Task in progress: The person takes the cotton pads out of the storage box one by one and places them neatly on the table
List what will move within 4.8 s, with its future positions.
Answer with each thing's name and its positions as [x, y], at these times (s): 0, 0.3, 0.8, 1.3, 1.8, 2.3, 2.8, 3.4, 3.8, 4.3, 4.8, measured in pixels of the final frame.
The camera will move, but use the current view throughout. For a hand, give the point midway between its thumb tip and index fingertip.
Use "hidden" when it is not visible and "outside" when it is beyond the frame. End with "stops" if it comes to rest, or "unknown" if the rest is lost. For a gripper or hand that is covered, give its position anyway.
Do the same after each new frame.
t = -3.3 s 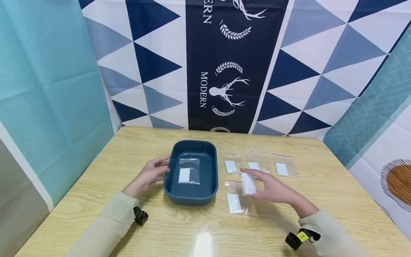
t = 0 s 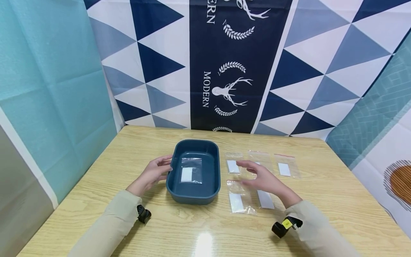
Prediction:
right hand: [245, 172] [240, 167] [234, 160] [225, 154] [215, 145] [207, 139] [199, 135] [198, 141] [197, 144] [194, 148] [190, 158]

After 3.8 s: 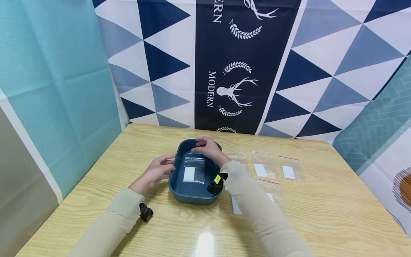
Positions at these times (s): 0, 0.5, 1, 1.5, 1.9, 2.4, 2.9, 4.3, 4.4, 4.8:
clear zip bag with white cotton pad: [193, 171] [193, 171] [193, 171] [193, 171] [192, 172] [191, 169] [190, 164] [197, 161] [199, 162] [208, 167]
right hand: [200, 144] [197, 148] [194, 158] [193, 168] [196, 173] [197, 170] [196, 165] [203, 161] [205, 161] [214, 166]

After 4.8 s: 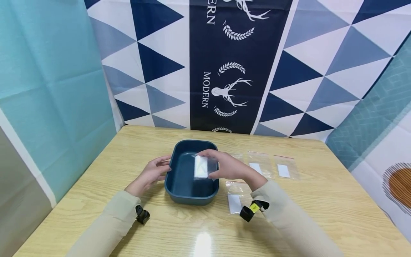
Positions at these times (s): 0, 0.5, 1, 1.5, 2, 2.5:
clear zip bag with white cotton pad: [204, 166] [221, 179] [246, 191] [274, 197] [295, 201] [299, 196]
right hand: [209, 166] [227, 178] [252, 188] [279, 195] [300, 199] [303, 195]

